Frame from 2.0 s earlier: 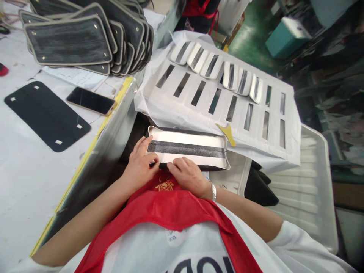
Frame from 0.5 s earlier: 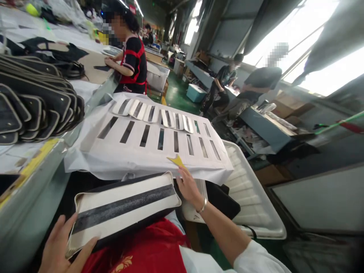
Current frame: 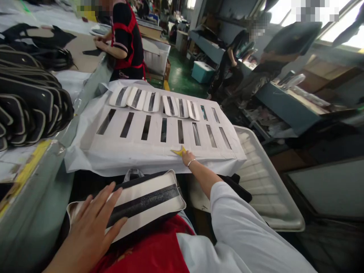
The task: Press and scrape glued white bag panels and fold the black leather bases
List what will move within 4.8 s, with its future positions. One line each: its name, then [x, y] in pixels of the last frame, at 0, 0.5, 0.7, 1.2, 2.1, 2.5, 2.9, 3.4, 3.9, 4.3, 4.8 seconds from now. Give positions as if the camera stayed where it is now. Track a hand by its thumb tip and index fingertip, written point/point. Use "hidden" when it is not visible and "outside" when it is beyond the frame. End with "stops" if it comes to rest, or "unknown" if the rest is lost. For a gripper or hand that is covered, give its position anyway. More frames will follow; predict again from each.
black bag with white striped base panel: [130, 208] [132, 212] [130, 213] [133, 212] [135, 211] [135, 212] [134, 212] [132, 208] [125, 217] [125, 220] [121, 218]
yellow plastic scraper: [181, 152] [195, 167] [181, 185] [184, 180] [182, 177] [181, 175] [181, 180] [187, 187] [193, 197] [188, 201] [186, 198]
left hand: [131, 207]/[131, 183] [162, 178]/[173, 174] [162, 178]/[172, 172] [164, 177]/[170, 161] [163, 179]/[168, 166] [164, 178]/[166, 168] [164, 180]/[166, 170] [171, 192]/[169, 174] [175, 212]/[172, 184] [177, 224]/[178, 210] [175, 220]/[177, 209]
right hand: [183, 156]/[183, 153] [197, 167]/[196, 174] [183, 178]/[187, 185] [175, 167]/[178, 172] [171, 169]/[173, 171] [170, 172]/[171, 173] [170, 173]/[175, 177] [176, 180]/[177, 181] [193, 189]/[193, 194] [185, 194]/[185, 198] [181, 191]/[183, 197]

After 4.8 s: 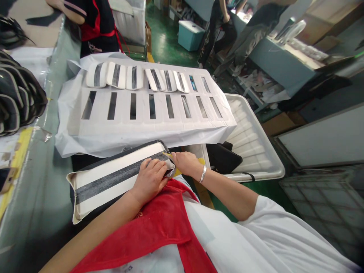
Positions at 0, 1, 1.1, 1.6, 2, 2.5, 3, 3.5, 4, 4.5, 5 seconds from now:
yellow plastic scraper: [180, 164] [174, 162] [173, 162] [176, 157] [192, 153] [174, 145] [165, 140] [118, 152] [86, 157] [88, 157] [86, 153]
left hand: [167, 177]/[169, 168] [160, 173]/[165, 162] [159, 173]/[164, 161] [161, 171]/[165, 162] [159, 179]/[168, 169] [164, 183]/[167, 170] [167, 186]/[168, 170] [30, 191]/[56, 174] [57, 185]/[85, 172] [70, 177]/[80, 168] [73, 177]/[86, 169]
right hand: [171, 154]/[175, 161] [167, 153]/[172, 158] [167, 153]/[171, 158] [167, 151]/[170, 153] [185, 144]/[187, 146] [174, 126]/[165, 140] [159, 118]/[157, 135] [96, 144]/[114, 150] [61, 168]/[82, 162] [61, 169]/[82, 163] [61, 164]/[84, 157]

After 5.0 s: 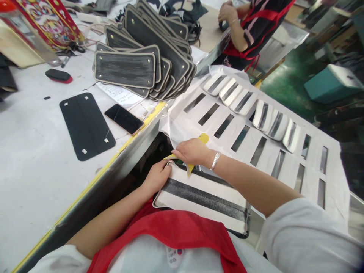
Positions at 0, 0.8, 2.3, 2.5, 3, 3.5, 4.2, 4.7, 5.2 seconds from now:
yellow plastic scraper: [189, 155] [198, 174] [177, 150] [176, 149] [177, 149] [182, 154] [194, 169] [201, 177] [213, 211]
left hand: [170, 166]/[176, 165] [169, 166]/[167, 166] [157, 161]/[168, 168] [162, 164]/[169, 170] [165, 164]/[170, 176] [166, 163]/[169, 174] [175, 164]/[180, 164] [170, 166]/[177, 163] [169, 171]/[174, 164]
right hand: [173, 152]/[182, 155] [180, 164]/[188, 168] [162, 161]/[169, 157] [162, 162]/[168, 158] [163, 163]/[170, 159] [165, 162]/[172, 161] [175, 165]/[182, 167] [183, 167]/[191, 172] [206, 204]/[201, 201]

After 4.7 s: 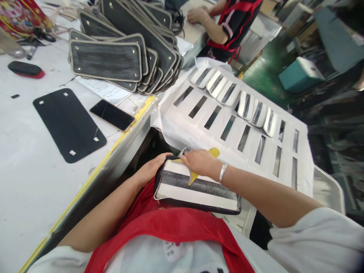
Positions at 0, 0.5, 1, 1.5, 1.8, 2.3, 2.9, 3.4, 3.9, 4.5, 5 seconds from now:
black bag with white striped base panel: [197, 187] [196, 188] [196, 191] [198, 187] [200, 186] [200, 195] [200, 191] [203, 185] [205, 183] stops
yellow plastic scraper: [197, 165] [211, 192] [191, 208] [181, 188] [191, 195] [169, 222] [154, 218] [157, 211] [161, 205] [156, 206] [159, 203]
left hand: [167, 158]/[173, 155] [166, 163]/[171, 156] [148, 188]/[152, 175] [157, 178]/[169, 179] [158, 176]/[166, 179] [147, 171]/[166, 178] [142, 174]/[165, 175] [148, 175]/[166, 173] [156, 173]/[170, 172] [157, 172]/[172, 181] [160, 172]/[174, 181]
right hand: [180, 158]/[187, 162] [204, 188]/[199, 186] [180, 216]/[182, 197] [176, 197]/[176, 186] [183, 206]/[183, 196] [162, 219]/[161, 221] [148, 212]/[148, 218] [152, 210]/[144, 213] [158, 205]/[149, 208] [153, 203]/[146, 203] [154, 203]/[148, 201]

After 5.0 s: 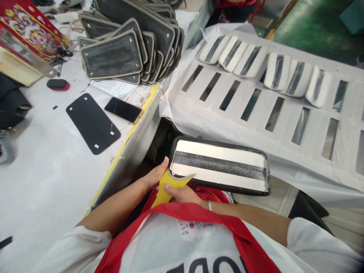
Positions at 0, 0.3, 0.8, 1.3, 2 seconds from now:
yellow plastic scraper: [168, 186] [171, 184] [176, 182] [171, 187] [169, 195]
left hand: [169, 158]/[184, 167] [167, 156]/[184, 160] [169, 157]/[185, 159] [168, 158]/[185, 166] [179, 164]/[178, 145]

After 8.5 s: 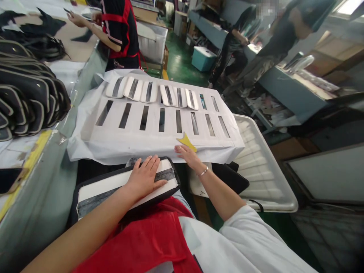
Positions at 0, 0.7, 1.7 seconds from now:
black bag with white striped base panel: [126, 193] [134, 187] [135, 185]
left hand: [166, 179]/[161, 160] [95, 236]/[104, 182] outside
right hand: [178, 147]/[175, 148] [171, 195]/[156, 162] [146, 173]/[146, 155]

